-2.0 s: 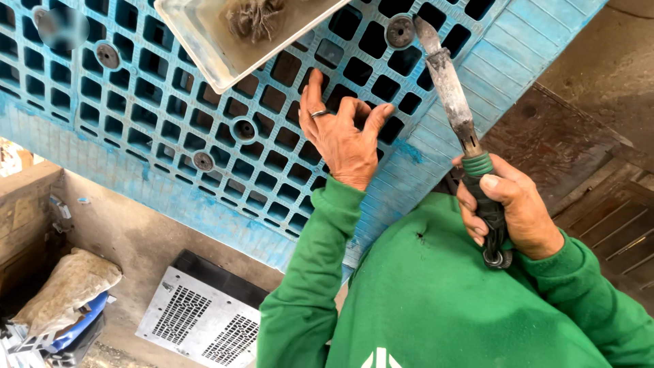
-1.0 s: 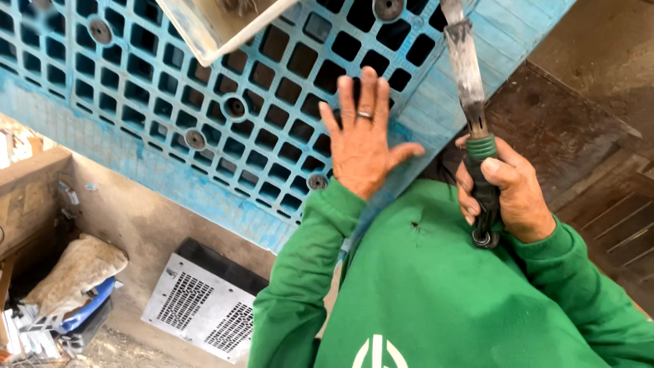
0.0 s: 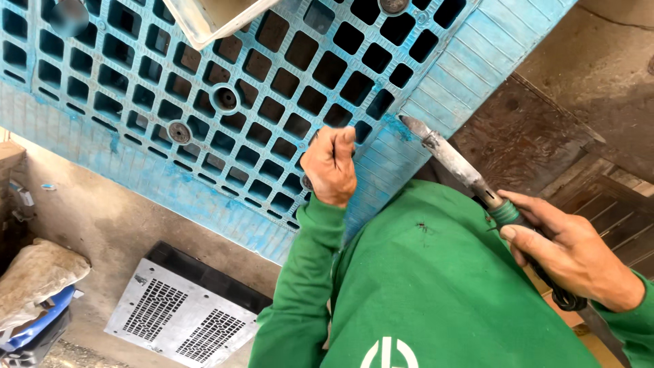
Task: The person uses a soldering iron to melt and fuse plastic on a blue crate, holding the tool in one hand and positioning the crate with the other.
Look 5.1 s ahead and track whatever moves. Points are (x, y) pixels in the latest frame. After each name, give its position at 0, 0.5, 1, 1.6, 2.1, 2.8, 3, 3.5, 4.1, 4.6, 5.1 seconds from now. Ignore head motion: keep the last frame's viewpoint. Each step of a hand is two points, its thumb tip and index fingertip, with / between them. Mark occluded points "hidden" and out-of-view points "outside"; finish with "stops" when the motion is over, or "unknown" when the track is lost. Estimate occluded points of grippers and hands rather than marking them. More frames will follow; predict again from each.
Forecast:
soldering iron with green and black handle: (486, 194) (491, 192) (496, 195) (490, 190) (486, 189) (490, 192) (485, 191) (478, 193) (464, 198) (489, 177) (490, 121)
left hand: (351, 129)/(349, 136) (354, 118)/(350, 118) (354, 116)/(349, 117) (355, 116)/(349, 115) (354, 116)/(349, 116) (355, 117)/(349, 116) (355, 117)/(349, 116) (355, 117)/(350, 117) (355, 118)/(350, 118) (350, 116)/(344, 114) (464, 154)/(402, 102)
right hand: (510, 234)/(505, 199) (507, 221)/(502, 186) (517, 226)/(514, 192) (505, 218)/(503, 187) (496, 219)/(498, 177) (505, 221)/(503, 188) (502, 220)/(498, 181) (492, 221)/(486, 189) (468, 229)/(470, 188) (500, 216)/(495, 179) (508, 176)/(498, 132)

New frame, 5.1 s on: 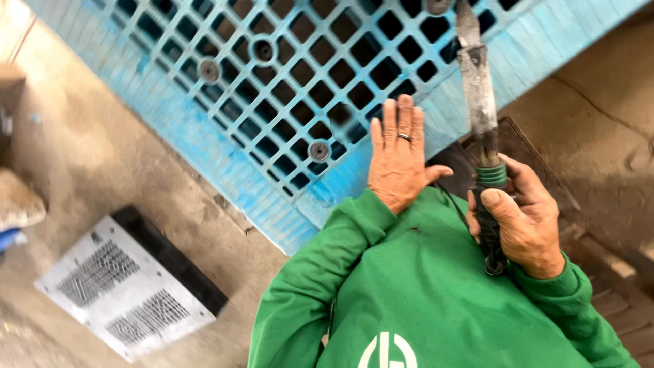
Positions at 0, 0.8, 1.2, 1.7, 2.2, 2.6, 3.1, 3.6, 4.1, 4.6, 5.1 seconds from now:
soldering iron with green and black handle: (485, 143) (516, 98) (501, 133) (435, 178) (422, 191) (418, 188) (457, 158) (485, 127) (432, 173) (388, 205) (372, 225)
left hand: (451, 173)/(413, 106) (478, 184)/(466, 156) (400, 194)/(406, 194) (365, 222)/(332, 207) (365, 230)/(331, 208) (373, 221)/(330, 201) (414, 205)/(374, 178) (433, 186)/(386, 165) (334, 184)/(318, 174) (306, 169)/(301, 166) (304, 170)/(299, 168)
right hand: (486, 194)/(488, 157) (535, 141)/(539, 128) (522, 169)/(514, 142) (451, 212)/(446, 181) (435, 226)/(433, 197) (430, 222)/(428, 192) (470, 193)/(465, 162) (506, 159)/(495, 127) (454, 200)/(445, 163) (398, 236)/(399, 198) (371, 258)/(382, 214)

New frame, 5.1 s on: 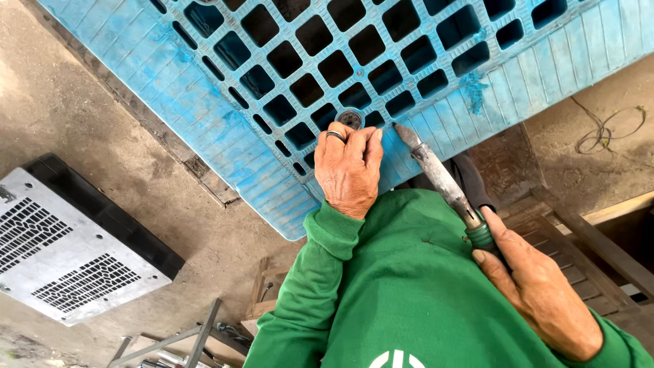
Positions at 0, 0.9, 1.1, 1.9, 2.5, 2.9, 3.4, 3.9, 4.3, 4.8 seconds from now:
soldering iron with green and black handle: (469, 216) (467, 214) (469, 211) (534, 158) outside outside outside outside outside outside
left hand: (381, 134)/(373, 131) (373, 136)/(369, 131) (375, 136)/(370, 131) (481, 131)/(470, 98) (638, 96)/outside outside outside outside outside outside
right hand: (472, 260)/(483, 202) (472, 252)/(478, 198) (475, 250)/(486, 193) (530, 206)/(531, 174) outside outside outside outside outside outside

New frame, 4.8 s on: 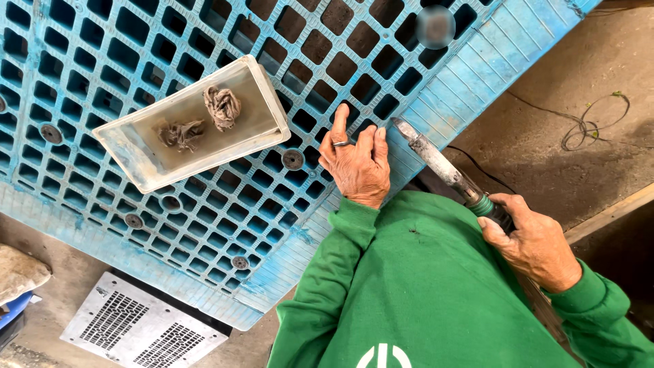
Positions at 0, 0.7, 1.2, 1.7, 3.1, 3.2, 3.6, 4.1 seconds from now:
soldering iron with green and black handle: (471, 193) (462, 191) (490, 145) (493, 152) (484, 179) (482, 181) (475, 184) (473, 184)
left hand: (384, 133)/(376, 130) (377, 137)/(371, 134) (356, 140)/(341, 135) (353, 136)/(341, 135) (344, 140)/(333, 140) (343, 140)/(331, 138) (340, 147)/(330, 136) (346, 146)/(332, 136)
right hand: (481, 223)/(492, 196) (469, 219)/(481, 207) (525, 165)/(523, 142) (530, 166)/(527, 146) (512, 202)/(513, 177) (505, 204)/(512, 178) (499, 208)/(500, 178) (497, 208)/(497, 178)

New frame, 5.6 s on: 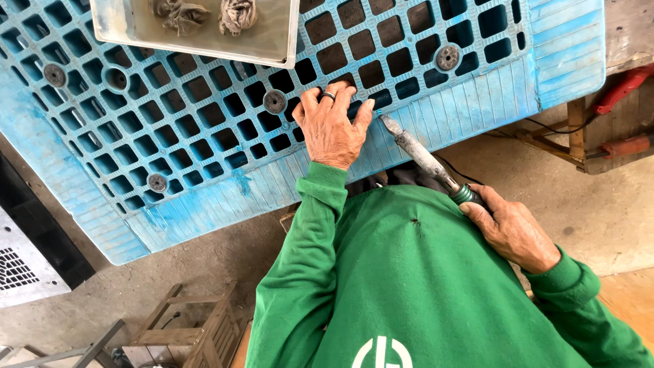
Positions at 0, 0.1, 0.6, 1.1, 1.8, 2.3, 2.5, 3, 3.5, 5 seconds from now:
soldering iron with green and black handle: (451, 184) (451, 184) (451, 187) (452, 189) (462, 188) (465, 190) (462, 193) (462, 190) (462, 189) (424, 206)
left hand: (373, 104)/(351, 91) (373, 105)/(353, 92) (373, 104)/(352, 92) (373, 106)/(352, 94) (374, 108)/(354, 101) (374, 106)/(353, 100) (375, 106)/(354, 100) (375, 105)/(353, 99) (378, 104)/(356, 98) (362, 95)/(343, 87)
right hand: (466, 207)/(469, 186) (465, 207)/(470, 186) (466, 211)/(469, 194) (469, 213)/(473, 194) (479, 210)/(481, 187) (485, 213)/(484, 197) (481, 213)/(480, 198) (476, 212)/(483, 196) (479, 211)/(482, 192) (431, 232)/(442, 212)

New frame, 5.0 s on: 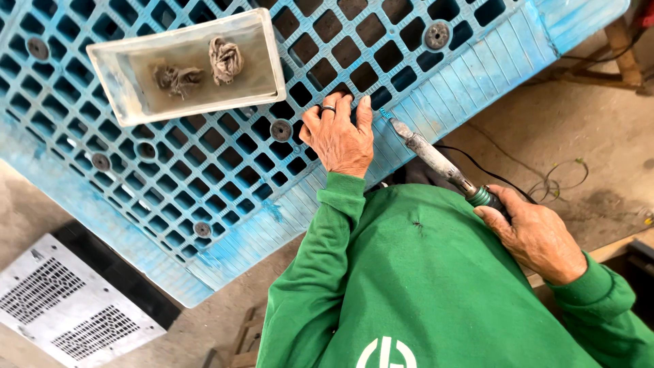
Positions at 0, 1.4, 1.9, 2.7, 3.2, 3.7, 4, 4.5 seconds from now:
soldering iron with green and black handle: (467, 187) (458, 203) (471, 193) (492, 169) (498, 171) (489, 179) stops
left hand: (368, 100)/(350, 99) (371, 103)/(352, 102) (368, 106)/(352, 106) (363, 111)/(347, 117) (361, 110)/(347, 116) stops
right hand: (481, 213)/(491, 187) (470, 228)/(475, 209) (488, 217)/(489, 196) (515, 189)/(514, 161) (525, 193)/(524, 172) (507, 200)/(516, 177) (505, 202)/(509, 177) (505, 200)/(507, 174)

